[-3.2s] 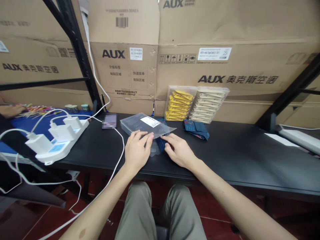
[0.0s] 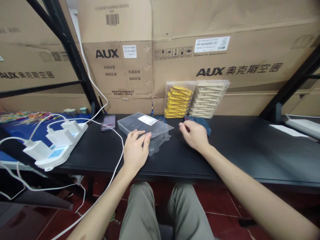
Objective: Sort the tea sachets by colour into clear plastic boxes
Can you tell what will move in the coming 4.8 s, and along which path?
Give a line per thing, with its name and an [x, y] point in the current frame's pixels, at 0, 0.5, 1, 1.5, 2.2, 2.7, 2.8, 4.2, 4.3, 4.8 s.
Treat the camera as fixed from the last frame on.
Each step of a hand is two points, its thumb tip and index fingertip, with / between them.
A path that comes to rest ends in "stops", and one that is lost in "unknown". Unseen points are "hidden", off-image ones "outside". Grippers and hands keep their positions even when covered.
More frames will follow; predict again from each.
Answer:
dark blue tea sachet: [201, 122] [189, 122] [187, 123] [194, 127] [163, 140] [160, 142] hidden hidden hidden hidden
left hand: [148, 136]/[150, 134] [148, 136]/[150, 134] [149, 136]/[150, 134] [148, 136]/[150, 133] [150, 136]/[151, 134] [152, 138]/[152, 136] stops
right hand: [179, 125]/[180, 130] [185, 129]/[185, 125] [190, 125]/[188, 121] [202, 120]/[197, 118] [172, 142]/[164, 139] [165, 141]/[155, 141] [164, 140]/[153, 139] [157, 140]/[150, 133] [158, 140]/[151, 137] [176, 124]/[174, 123]

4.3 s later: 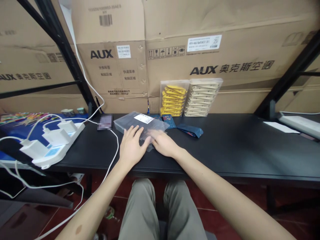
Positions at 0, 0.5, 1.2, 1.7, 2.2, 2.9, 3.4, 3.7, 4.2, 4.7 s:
dark blue tea sachet: [169, 121] [169, 121] [166, 120] [167, 121] [168, 123] [179, 119] [165, 144] [161, 141] [150, 140] hidden
left hand: [148, 137]/[144, 128] [147, 135]/[142, 129] [147, 139]/[141, 135] [148, 140]/[142, 134] stops
right hand: [152, 138]/[146, 135] [170, 121]/[168, 121] [165, 126]/[170, 123] [173, 123]/[175, 120] [173, 127]/[174, 123] [186, 121]/[188, 124] [175, 148]/[175, 148] [167, 145]/[168, 146] [150, 146]/[153, 144] [152, 145]/[150, 143]

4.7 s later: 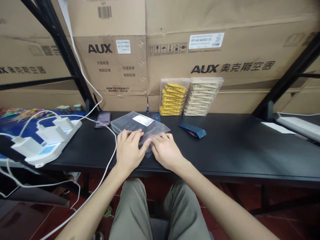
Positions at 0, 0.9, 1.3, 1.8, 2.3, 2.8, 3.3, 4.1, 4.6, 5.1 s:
dark blue tea sachet: [193, 131] [193, 131] [189, 129] [188, 128] [186, 131] [188, 129] [186, 133] [167, 141] [162, 137] hidden
right hand: [152, 143]/[150, 142] [153, 142]/[149, 142] [187, 133]/[189, 128] [193, 129]/[192, 123] [187, 133]/[190, 130] [188, 132]/[190, 126] [192, 137]/[191, 131] [172, 145]/[167, 138] [159, 139]/[163, 129] [151, 143]/[150, 135]

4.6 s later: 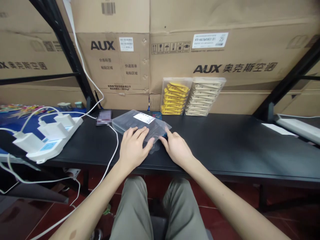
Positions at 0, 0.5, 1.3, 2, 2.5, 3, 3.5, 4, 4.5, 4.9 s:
dark blue tea sachet: [157, 115] [157, 115] [157, 115] [157, 115] [161, 119] [164, 121] [177, 117] [168, 146] [163, 139] [155, 141]
right hand: [160, 138]/[164, 128] [153, 141]/[152, 134] [174, 129]/[168, 127] [163, 123]/[159, 120] [165, 122]/[165, 120] [165, 125]/[170, 122] [180, 124]/[181, 120] [180, 147]/[176, 143] [168, 141]/[168, 136] [155, 142]/[154, 134]

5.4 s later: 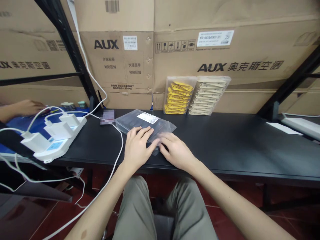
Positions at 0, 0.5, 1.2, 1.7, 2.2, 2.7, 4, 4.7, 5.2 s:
clear plastic box with white label: [145, 127] [164, 124] [168, 106] [166, 108] [166, 109] [164, 109] [164, 106] [153, 96] hidden
left hand: [157, 139]/[154, 129] [153, 118]/[156, 114] [157, 74]/[158, 76] [161, 90]/[157, 82] [158, 91]/[155, 85] [161, 89]/[159, 82] [157, 118]/[145, 102] [146, 104]/[140, 93] unknown
right hand: [161, 143]/[156, 142] [181, 128]/[177, 117] [181, 77]/[178, 73] [175, 86]/[172, 79] [175, 85]/[172, 84] [174, 88]/[169, 80] [171, 115]/[175, 101] [174, 125]/[174, 119] [178, 122]/[177, 119]

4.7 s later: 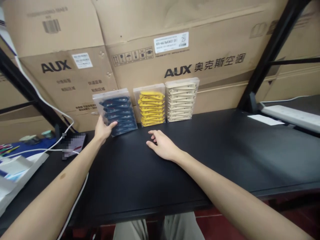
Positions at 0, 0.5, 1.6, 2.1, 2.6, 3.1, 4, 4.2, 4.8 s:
clear plastic box with white label: [118, 113] hidden [121, 111] [121, 111] [121, 111] [121, 111] [113, 112] [119, 119] [129, 146]
right hand: [147, 142]/[147, 134] [152, 137]/[151, 133] [164, 137]/[165, 135] [164, 137]/[164, 135] [163, 138]/[164, 135] [161, 140]/[163, 137] [162, 140]/[162, 138] [162, 141]/[162, 139] [155, 140]/[159, 143]

